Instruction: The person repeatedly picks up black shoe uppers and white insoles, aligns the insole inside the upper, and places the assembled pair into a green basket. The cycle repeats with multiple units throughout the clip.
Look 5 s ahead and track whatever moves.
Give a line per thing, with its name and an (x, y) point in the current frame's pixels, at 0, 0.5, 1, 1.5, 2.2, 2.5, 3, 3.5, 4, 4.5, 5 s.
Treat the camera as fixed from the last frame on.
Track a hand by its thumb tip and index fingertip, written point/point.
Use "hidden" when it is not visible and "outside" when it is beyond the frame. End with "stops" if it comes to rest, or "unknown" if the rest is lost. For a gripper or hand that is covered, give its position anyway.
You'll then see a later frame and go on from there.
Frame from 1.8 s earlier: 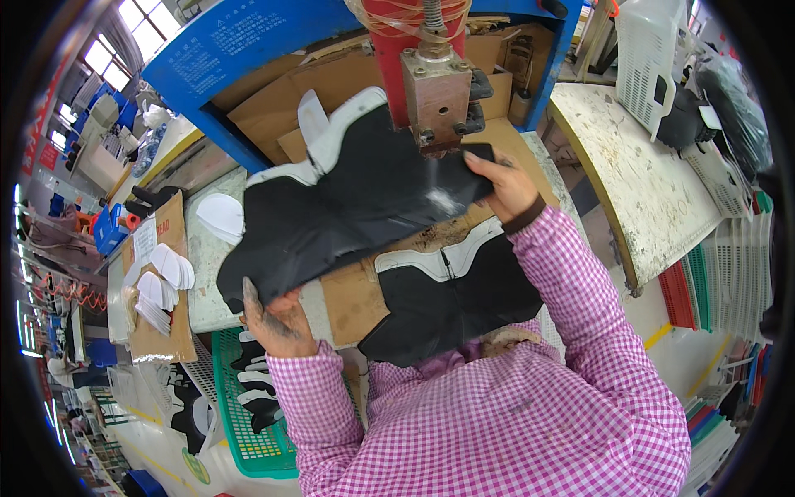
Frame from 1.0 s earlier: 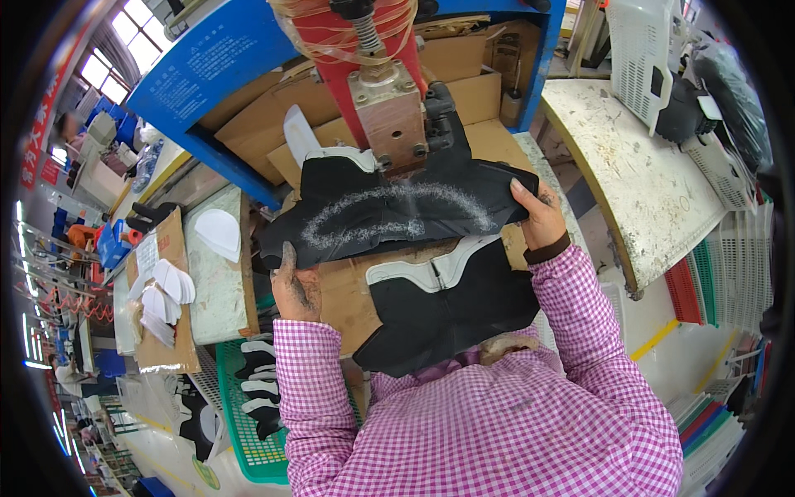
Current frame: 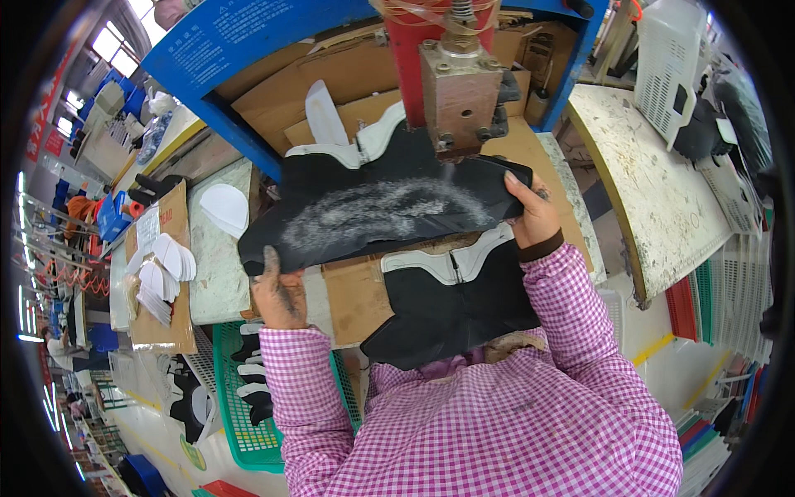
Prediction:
black shoe upper with white collar: (379, 201) (485, 173) (392, 212) (432, 209) (332, 313) (357, 300) (402, 305) (414, 314) stops
white half-moon insole piece: (324, 116) (324, 116) (324, 116) (324, 116) (324, 116) (324, 116) (331, 131) (287, 177) (295, 323) (332, 428) (338, 405)
left hand: (268, 248)/(269, 235) (371, 198)/(373, 189) (274, 257)/(278, 244) (309, 246)/(313, 233) (268, 335)/(266, 312) (297, 330)/(298, 304) (342, 331)/(348, 314) (301, 302)/(277, 286) (294, 280)/(277, 264) (372, 360)/(386, 310) (366, 339)/(379, 285)
right hand: (511, 174)/(502, 158) (606, 174)/(598, 161) (522, 187)/(515, 168) (570, 196)/(563, 178) (512, 303)/(498, 272) (474, 179)/(469, 173) (370, 170)/(374, 164) (374, 201)/(378, 192) (416, 320)/(398, 301) (446, 327)/(436, 321) (433, 325)/(425, 319)

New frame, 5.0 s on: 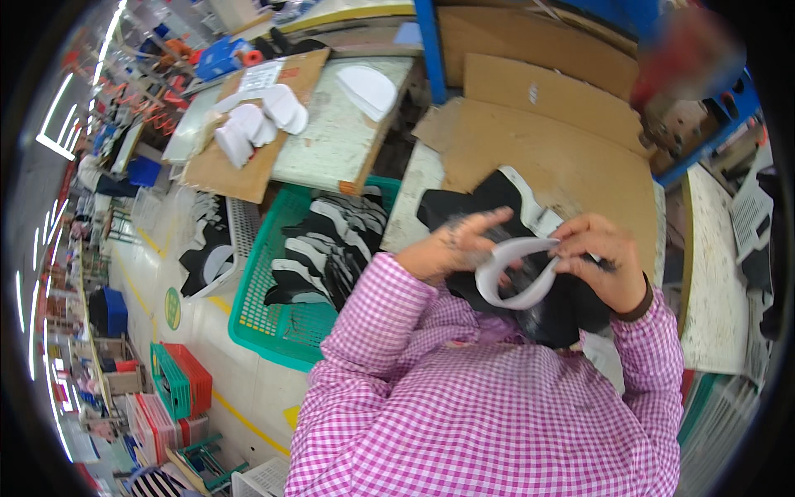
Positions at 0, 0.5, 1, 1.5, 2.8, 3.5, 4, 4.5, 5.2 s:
black shoe upper with white collar: (515, 261) (504, 257) (494, 238) (494, 232) (495, 222) (499, 213) (491, 193) (507, 179) (497, 206)
white half-moon insole piece: (512, 273) (593, 246) (556, 257) (521, 248) (513, 239) (507, 234) (496, 212) (523, 223) (527, 243)
left hand: (490, 252)/(507, 217) (466, 280)/(472, 275) (476, 253)/(471, 253) (474, 249)/(468, 251) (459, 236)/(466, 217) (491, 237)/(490, 217) (466, 209)/(464, 192) (457, 206)/(451, 185) (463, 241)/(453, 226)
right hand: (562, 264)/(563, 254) (602, 259)/(604, 248) (565, 284)/(564, 275) (546, 277)/(534, 257) (531, 288)/(541, 286) (519, 265)/(529, 264) (554, 269)/(541, 245) (600, 234)/(596, 216) (595, 250)/(595, 232)

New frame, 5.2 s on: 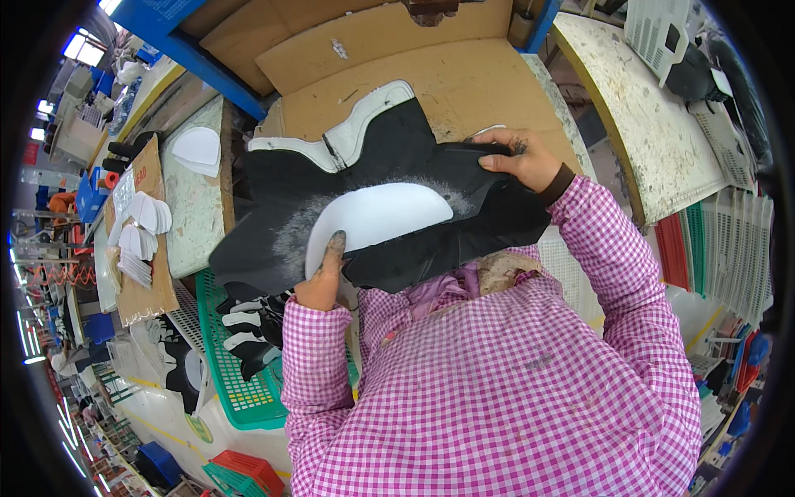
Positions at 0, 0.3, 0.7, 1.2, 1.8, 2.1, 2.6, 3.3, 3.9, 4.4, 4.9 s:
black shoe upper with white collar: (360, 180) (370, 196) (369, 199) (350, 201) (349, 179) (318, 216) (297, 246) (260, 210) (303, 188) (314, 145) (314, 139)
white half-moon insole piece: (379, 215) (387, 223) (371, 225) (358, 232) (366, 214) (349, 239) (333, 237) (310, 234) (323, 197) (350, 187) (303, 205)
left hand: (339, 239)/(327, 228) (353, 241)/(343, 231) (361, 235)/(350, 225) (333, 239)/(318, 222) (328, 264)/(313, 247) (346, 268)/(321, 252) (340, 260)/(327, 244) (282, 238)/(287, 230) (236, 294)/(224, 290) (375, 255)/(334, 211) (289, 244)/(291, 225)
right hand: (482, 162)/(473, 144) (482, 181)/(468, 158) (406, 257)/(379, 232) (407, 245)/(390, 224) (390, 202)/(377, 192) (363, 237)/(349, 207) (351, 252)/(306, 218) (329, 217)/(302, 177) (323, 129)/(339, 121) (342, 160)/(345, 142) (333, 161)/(357, 151)

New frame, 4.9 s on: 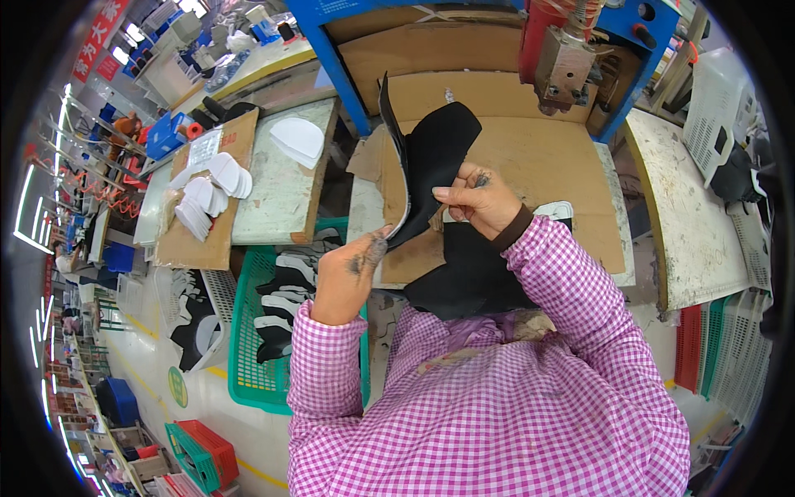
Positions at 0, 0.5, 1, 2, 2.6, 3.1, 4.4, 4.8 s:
black shoe upper with white collar: (429, 168) (381, 214) (401, 200) (428, 211) (393, 217) (415, 256) (352, 377) (247, 373)
left hand: (381, 245)/(385, 230) (329, 249)/(335, 258) (396, 279)/(399, 258) (367, 258)/(381, 267) (345, 258)/(350, 248) (377, 270)/(391, 256) (305, 387)/(303, 360) (230, 379)/(207, 374)
right hand: (438, 191)/(458, 189) (450, 185)/(473, 137) (407, 270)/(393, 205) (387, 267)/(377, 233) (450, 248)/(441, 194) (422, 297)/(394, 221) (360, 338)/(329, 336) (423, 282)/(398, 268)

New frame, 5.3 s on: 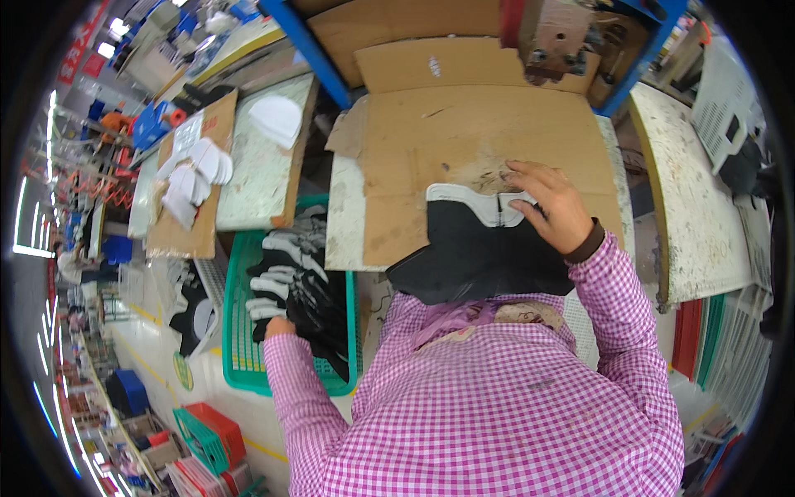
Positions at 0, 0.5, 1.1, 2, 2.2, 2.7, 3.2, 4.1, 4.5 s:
black shoe upper with white collar: (487, 248) (485, 255) (468, 202) (460, 137) (527, 157) (504, 118) (507, 144) (561, 124) (506, 137)
left hand: (274, 318)/(263, 310) (356, 225)/(351, 199) (398, 232)/(411, 209) (327, 176)/(347, 152) (402, 172)/(412, 164) (380, 124)/(390, 120) (393, 153)/(384, 145) (434, 112)/(431, 113) (389, 150)/(387, 141)
right hand: (517, 208)/(511, 181) (527, 236)/(528, 214) (538, 170)/(542, 134) (581, 148)/(574, 143) (633, 198)/(627, 185) (610, 156)/(605, 148) (613, 184)/(608, 174) (656, 174)/(651, 165) (624, 179)/(619, 168)

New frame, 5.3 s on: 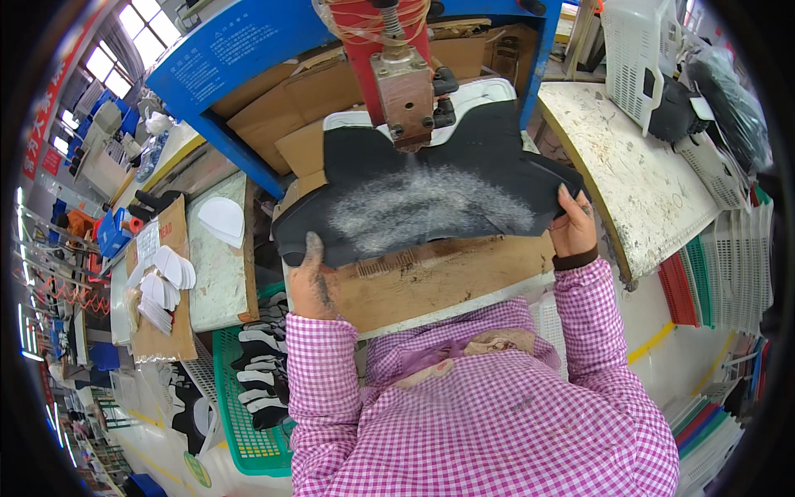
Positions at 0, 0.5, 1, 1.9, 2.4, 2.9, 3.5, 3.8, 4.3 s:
black shoe upper with white collar: (429, 196) (455, 276) stops
white half-moon insole piece: (221, 219) (221, 219) (219, 226) (428, 201) (431, 212) (411, 190) (463, 177) (368, 186) (448, 200)
left hand: (307, 237)/(309, 219) (278, 277)/(271, 273) (242, 249)/(242, 244) (407, 285)/(406, 268) (343, 214)/(351, 213) (313, 213)/(316, 209) (375, 203)/(378, 203) (285, 225)/(286, 222) (358, 219)/(361, 218)
right hand: (561, 188)/(554, 173) (578, 238)/(578, 226) (566, 230)/(563, 229) (471, 224)/(458, 206) (494, 221)/(478, 200) (523, 219)/(515, 211) (553, 187)/(548, 195) (470, 191)/(466, 197) (539, 229)/(541, 216)

